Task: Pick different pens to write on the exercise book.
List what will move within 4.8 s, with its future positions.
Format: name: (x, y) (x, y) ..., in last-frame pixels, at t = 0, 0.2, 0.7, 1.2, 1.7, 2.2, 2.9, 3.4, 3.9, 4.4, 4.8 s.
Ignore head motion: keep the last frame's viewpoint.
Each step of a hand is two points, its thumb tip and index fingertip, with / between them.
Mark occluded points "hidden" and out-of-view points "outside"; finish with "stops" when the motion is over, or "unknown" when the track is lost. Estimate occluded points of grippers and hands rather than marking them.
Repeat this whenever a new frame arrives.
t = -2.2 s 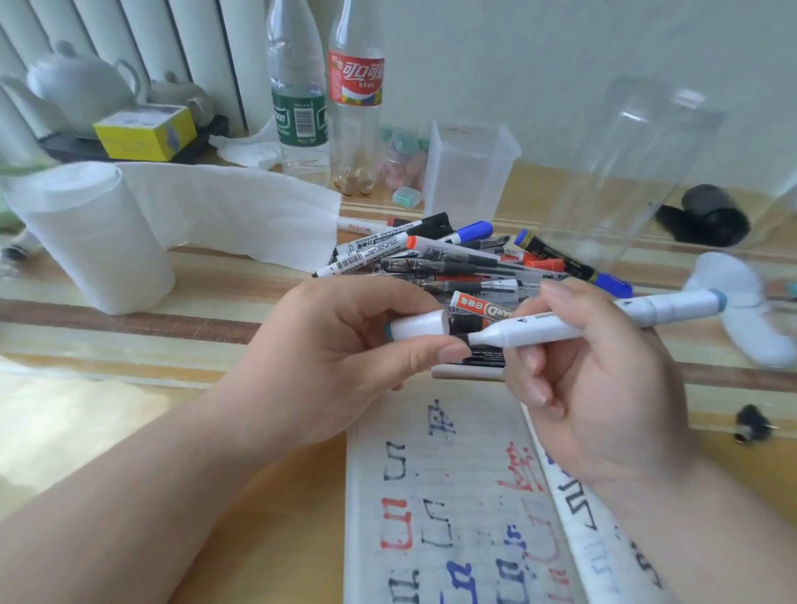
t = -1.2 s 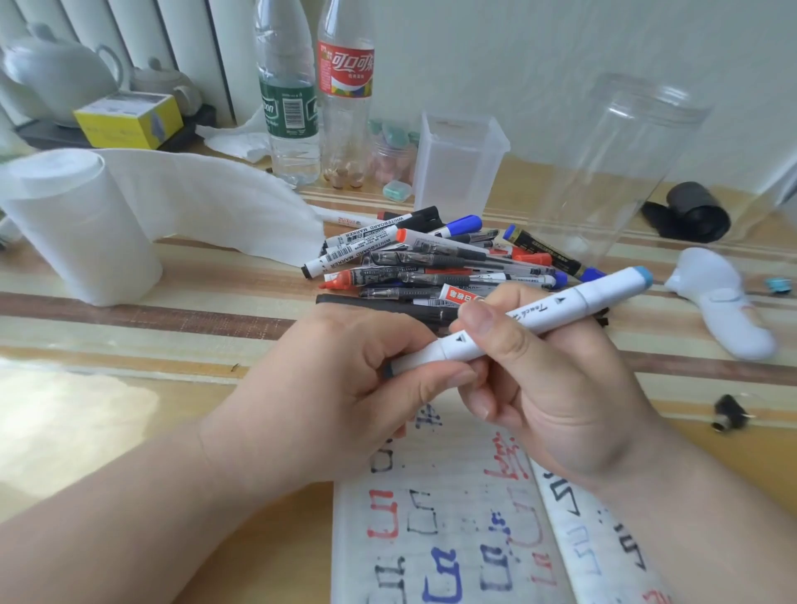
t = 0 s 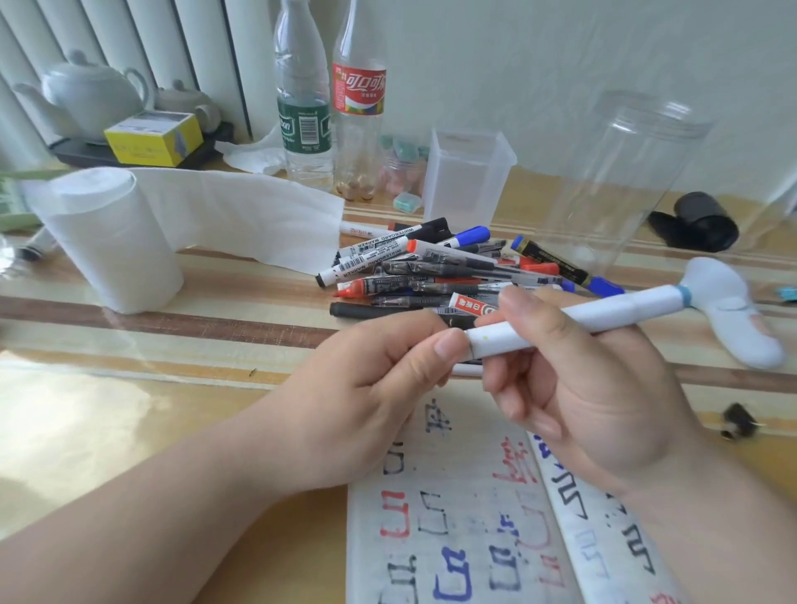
white marker with blue ends: (554, 325) (570, 326) (604, 301) (511, 357) (525, 349) (514, 355) (611, 310) (535, 320) (474, 272) (395, 272) (371, 265)
white marker cap with blue end: (658, 301) (682, 300) (691, 258) (571, 330) (576, 312) (571, 323) (711, 298) (643, 300) (592, 269) (472, 317) (407, 388)
white marker cap with blue end: (453, 347) (469, 353) (425, 303) (401, 289) (405, 295) (410, 300) (439, 336) (438, 336) (369, 270) (308, 216) (313, 155)
left hand: (459, 333)/(430, 389) (473, 326)/(418, 406) (413, 273)/(378, 353) (396, 267)/(373, 342) (400, 272)/(369, 340) (407, 275)/(373, 345) (455, 341)/(433, 351) (460, 342)/(448, 367) (411, 267)/(410, 270) (344, 199)/(359, 243) (358, 153)/(354, 235)
right hand: (513, 296)/(481, 335) (518, 297)/(504, 345) (540, 277)/(554, 339) (446, 384)/(446, 383) (460, 392)/(462, 396) (449, 384)/(453, 390) (546, 314)/(555, 325) (501, 307)/(515, 337) (442, 368)/(436, 327) (424, 368)/(437, 402) (391, 340)/(462, 344)

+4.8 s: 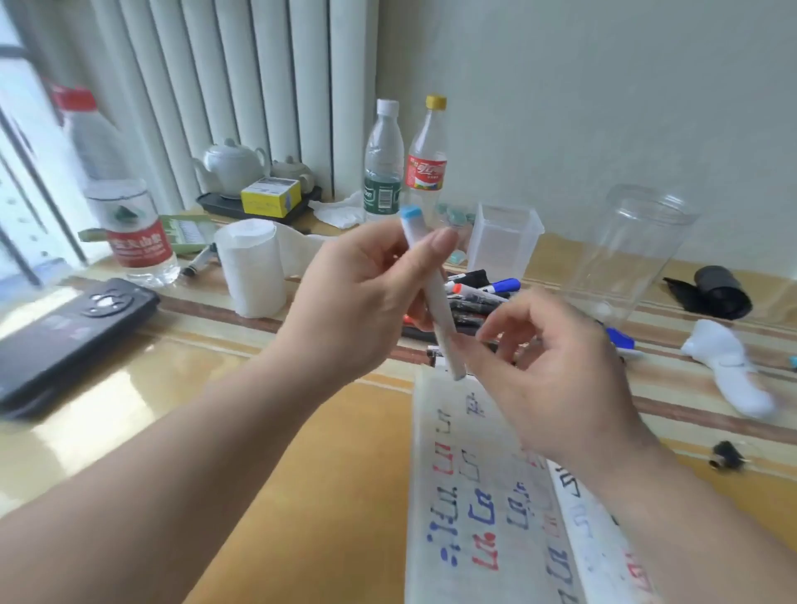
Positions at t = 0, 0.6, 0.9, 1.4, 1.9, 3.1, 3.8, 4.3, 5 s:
white marker with blue ends: (435, 293) outside hidden outside outside hidden hidden hidden hidden
black-and-white whiteboard marker: (441, 360) (441, 360) (441, 360) (441, 360) (441, 360) (441, 360) (441, 360) (491, 371) (520, 356)
black whiteboard marker cap: hidden hidden hidden hidden hidden hidden hidden (534, 382) (505, 415)

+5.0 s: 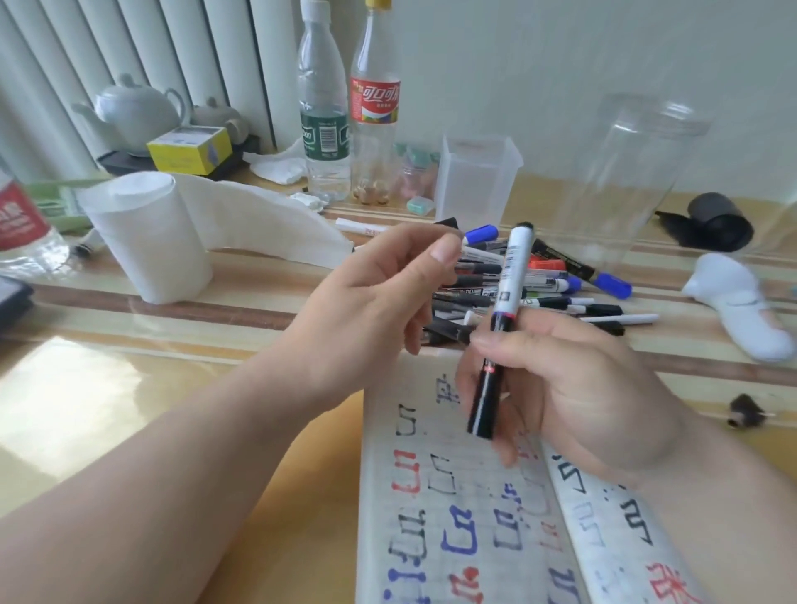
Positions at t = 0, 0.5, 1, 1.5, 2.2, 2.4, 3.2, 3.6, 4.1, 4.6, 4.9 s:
black-and-white whiteboard marker: (502, 326) (483, 276) (517, 321) (537, 323) (500, 343) (484, 341) (477, 344) (487, 343) (476, 349) (516, 319) (572, 300)
black whiteboard marker cap: (486, 405) (531, 287) (461, 393) (430, 323) (366, 321) (369, 322) (374, 325) (374, 326) (374, 325) (373, 325) (406, 318)
left hand: (450, 251)/(466, 246) (446, 262)/(434, 245) (482, 266)/(492, 304) (469, 259)/(390, 330) (389, 391)/(355, 357) (391, 390)/(346, 351) (400, 378)/(353, 350) (399, 378)/(347, 348) (399, 380)/(350, 351) (401, 379)/(360, 355) (444, 361)/(393, 343)
right hand: (471, 342)/(470, 369) (554, 311)/(514, 281) (495, 342)/(493, 335) (478, 312)/(460, 318) (435, 374)/(439, 367) (427, 368)/(430, 363) (418, 371)/(426, 369) (437, 378)/(444, 379) (422, 379)/(427, 376) (460, 351)/(473, 355) (502, 310)/(510, 317)

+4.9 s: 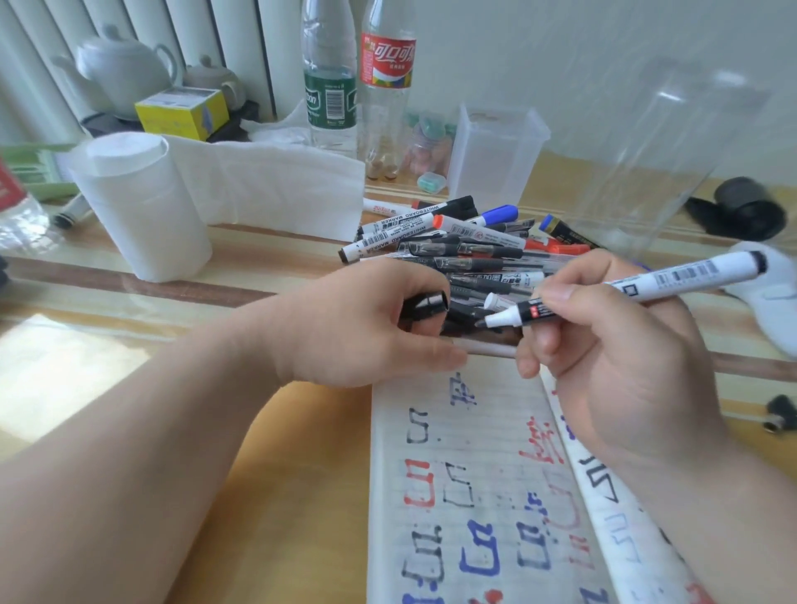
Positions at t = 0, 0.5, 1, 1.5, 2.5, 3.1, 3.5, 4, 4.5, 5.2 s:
black-and-white whiteboard marker: (625, 290) (607, 299) (587, 281) (526, 248) hidden hidden hidden hidden hidden hidden
black whiteboard marker cap: (425, 305) (461, 328) (479, 318) (450, 328) hidden hidden hidden hidden hidden hidden
exercise book: (548, 488) (548, 488) (548, 488) (548, 488) (548, 488) (548, 488) (548, 488) (548, 488) (548, 488) (707, 515)
left hand: (465, 354)/(410, 333) (507, 365)/(476, 364) (486, 322)/(461, 348) (512, 344)/(460, 351) unknown
right hand: (538, 299)/(547, 308) (531, 309)/(526, 316) (509, 283)/(519, 320) (496, 272)/(488, 290) unknown

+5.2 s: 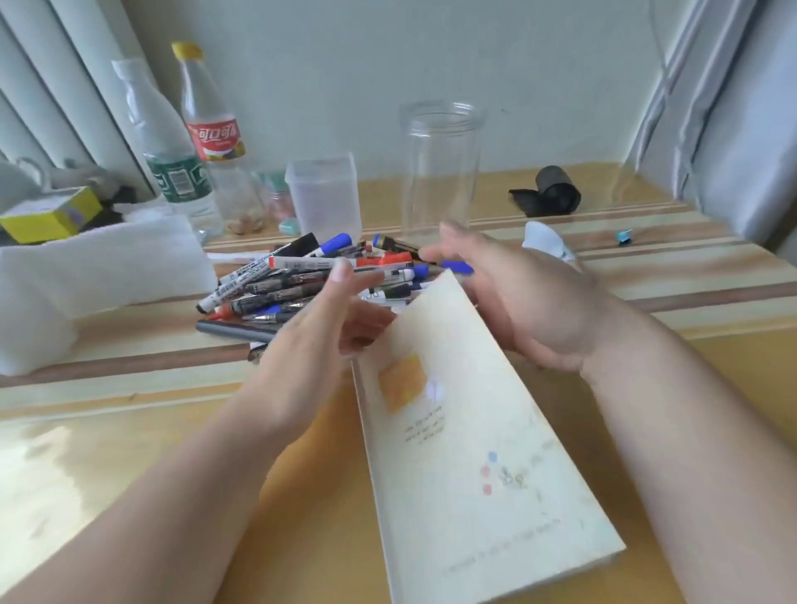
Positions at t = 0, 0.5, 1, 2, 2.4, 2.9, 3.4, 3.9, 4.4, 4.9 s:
all-black pen: hidden hidden (274, 341) (234, 274) (273, 308) (319, 313) (312, 310) (321, 296) (278, 349) (271, 360)
black pen cap: hidden hidden hidden hidden (190, 326) (197, 335) (203, 342) (208, 348) (185, 338) (199, 332)
exercise book: (479, 442) (376, 499) (369, 480) (350, 460) stops
left hand: (340, 258)/(390, 275) (306, 339)/(305, 341) (245, 334)/(254, 341) (240, 283)/(227, 277) (229, 293)/(214, 308) (282, 355)/(296, 365) (281, 348)/(299, 378) (178, 260)/(267, 314) (177, 254)/(229, 346) (198, 253)/(234, 338)
right hand: (438, 225)/(410, 263) (336, 461)/(288, 414) (349, 481)/(325, 392) (298, 346)/(303, 318) (290, 383)/(246, 354) (279, 298)/(262, 326) (257, 304)/(229, 325) (284, 285)/(259, 309) (240, 387)/(247, 383) (241, 389)/(237, 384)

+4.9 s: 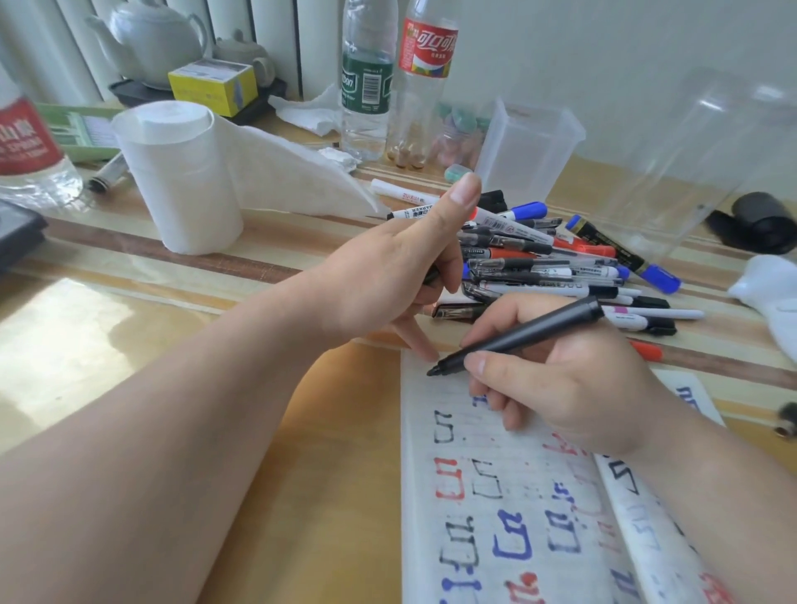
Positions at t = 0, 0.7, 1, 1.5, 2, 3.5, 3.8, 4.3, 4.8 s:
all-black pen: (518, 336) (528, 333) (522, 336) (552, 316) (639, 274) (590, 257) (626, 242) (535, 255) (739, 127)
black pen cap: (431, 275) (432, 275) (432, 276) (436, 275) (471, 298) (525, 314) (551, 288) (500, 209) outside
left hand: (481, 182)/(458, 293) (483, 187)/(455, 296) (482, 187)/(456, 298) (487, 187)/(465, 296) (478, 176)/(537, 241) (543, 189)/(568, 215) (499, 188)/(539, 206) (556, 254)/(540, 262) (578, 229)/(565, 259)
right hand: (472, 358)/(466, 350) (482, 355)/(479, 352) (475, 354)/(472, 349) (504, 338)/(503, 342) (575, 281)/(580, 274) (542, 263)/(540, 280) (597, 238)/(569, 269) (550, 305)/(549, 252) (772, 93)/(776, 124)

